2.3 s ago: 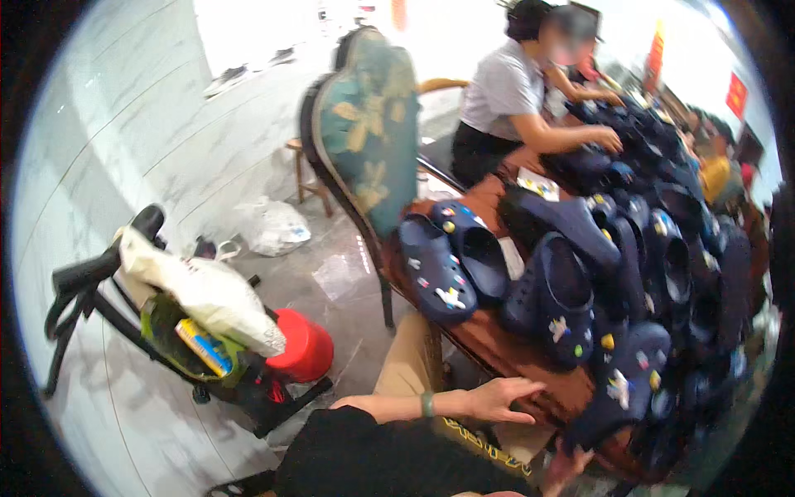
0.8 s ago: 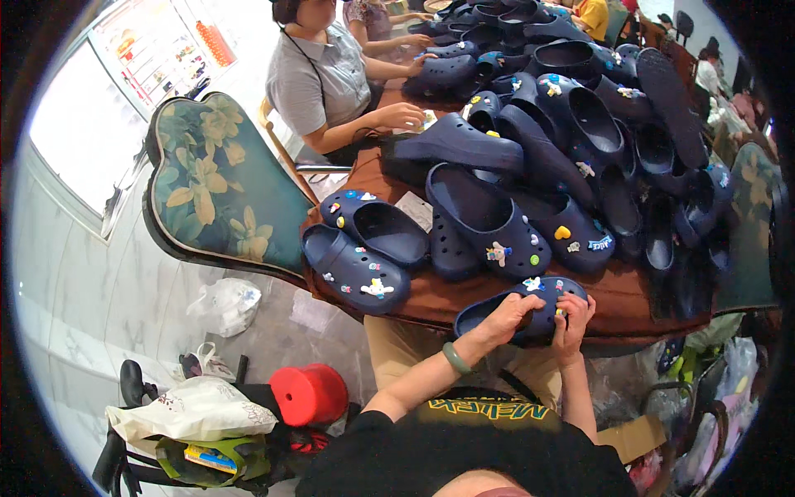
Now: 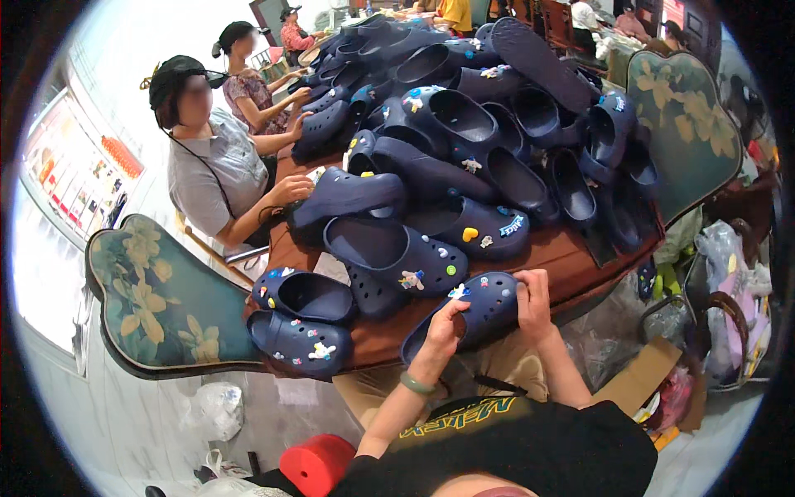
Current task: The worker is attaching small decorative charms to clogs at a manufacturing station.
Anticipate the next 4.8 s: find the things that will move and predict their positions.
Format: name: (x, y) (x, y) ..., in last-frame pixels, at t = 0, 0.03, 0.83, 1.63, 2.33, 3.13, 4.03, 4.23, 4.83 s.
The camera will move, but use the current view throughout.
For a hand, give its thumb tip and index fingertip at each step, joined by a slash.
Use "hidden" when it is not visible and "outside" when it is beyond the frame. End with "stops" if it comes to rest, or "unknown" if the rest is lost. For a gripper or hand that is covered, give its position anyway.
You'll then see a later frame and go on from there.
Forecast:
left hand: (466, 304)/(474, 293) (466, 304)/(476, 293) (465, 306)/(477, 293) (466, 306)/(476, 294) (467, 309)/(478, 295) (467, 310)/(478, 295) (468, 309)/(480, 295) (468, 311)/(480, 295) (471, 325)/(475, 293)
right hand: (515, 287)/(519, 278) (513, 289)/(517, 278) (502, 295)/(507, 292) (499, 293)/(509, 294) (502, 288)/(512, 294) (501, 289)/(512, 294) (512, 289)/(522, 292) (516, 277)/(521, 278) (487, 295)/(486, 276)

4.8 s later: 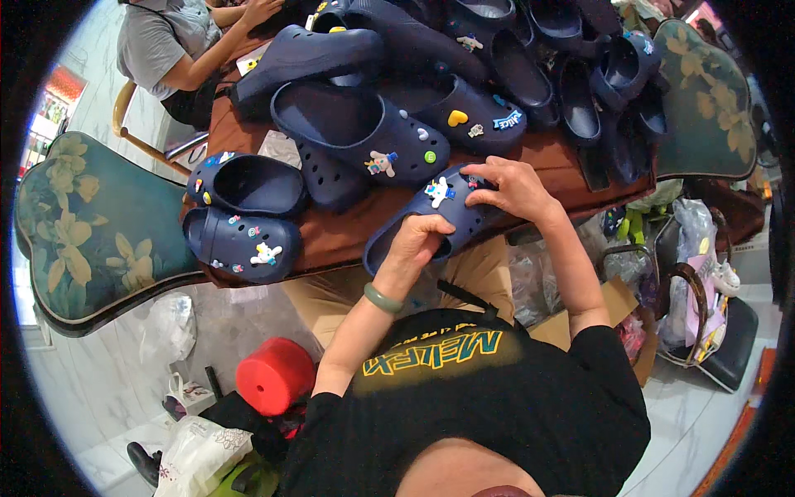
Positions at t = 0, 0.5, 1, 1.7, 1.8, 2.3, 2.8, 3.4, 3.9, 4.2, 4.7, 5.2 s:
white bunny charm with blue hat: (439, 191) (437, 187) (436, 193) (431, 189) (430, 188) (441, 167) (528, 146) (533, 144) (441, 189) (443, 200) (438, 201) (437, 196)
small pink and teal charm: (472, 183) (480, 152) hidden hidden hidden hidden hidden hidden hidden hidden hidden hidden
left hand: (449, 227)/(455, 189) (446, 206)/(448, 190) (449, 216)/(444, 197) (443, 216)/(441, 199) (442, 216)/(440, 199) (441, 215)/(440, 203) (439, 209)/(444, 198) (436, 195)/(453, 189) (449, 224)/(453, 203) (450, 225)/(453, 209) (450, 228)/(452, 211) (428, 200)/(438, 194)
right hand: (470, 194)/(470, 170) (482, 149)/(480, 155) (445, 181)/(444, 174) (432, 195)/(443, 184) (432, 194)/(444, 185) (454, 160)/(455, 161) (530, 149)/(535, 143) (533, 151)/(532, 143) (457, 193)/(450, 182) (458, 204)/(449, 195) (453, 211)/(446, 199) (455, 210)/(444, 195)

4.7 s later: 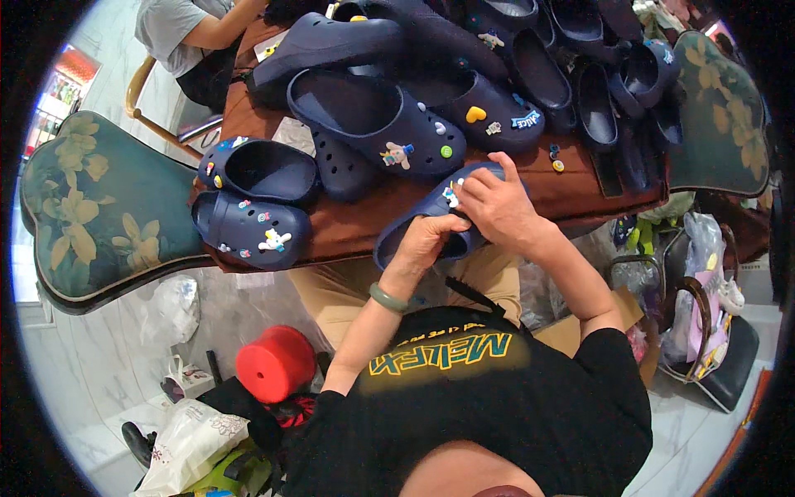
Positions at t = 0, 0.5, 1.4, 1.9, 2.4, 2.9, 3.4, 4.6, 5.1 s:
round yellow smiley charm: (558, 165) (558, 165) (533, 172) (505, 186) (498, 189) (496, 180) (489, 176) stops
left hand: (462, 224)/(465, 208) (442, 195)/(453, 189) (440, 182)/(457, 179) (438, 186)/(456, 177) (438, 187)/(458, 177) (441, 186)/(460, 178) (442, 184)/(461, 177) (449, 184)/(470, 179) (458, 194)/(473, 191)
right hand: (466, 208)/(461, 195) (469, 207)/(459, 191) (534, 180)/(537, 161) (504, 194)/(504, 180) (499, 201)/(502, 186) (502, 190)/(501, 176) (498, 180)/(494, 170) (491, 182)/(496, 174) (491, 184)/(491, 174)

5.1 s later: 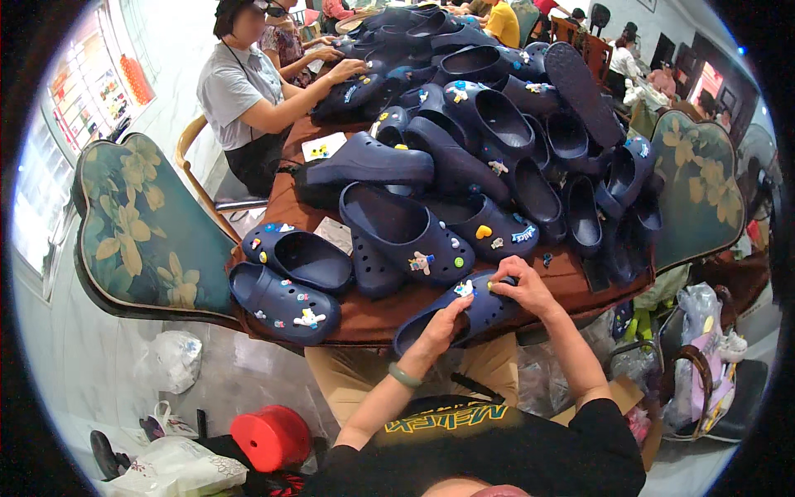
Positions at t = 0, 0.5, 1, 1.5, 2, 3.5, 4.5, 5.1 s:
small blue charm: (547, 260) (547, 260) (547, 260) (547, 260) (484, 321) hidden hidden hidden
left hand: (466, 297)/(479, 295) (466, 295)/(476, 298) (458, 300)/(469, 292) (457, 299)/(470, 292) (458, 284)/(472, 285) (481, 322)/(473, 319) (484, 322)/(463, 325) (485, 316)/(472, 320)
right hand: (494, 289)/(494, 280) (480, 287)/(492, 281) (541, 252)/(543, 248) (549, 261)/(550, 252) (483, 329)/(489, 320) (479, 321)/(487, 317) (484, 326)/(484, 314) (487, 322)/(490, 314)

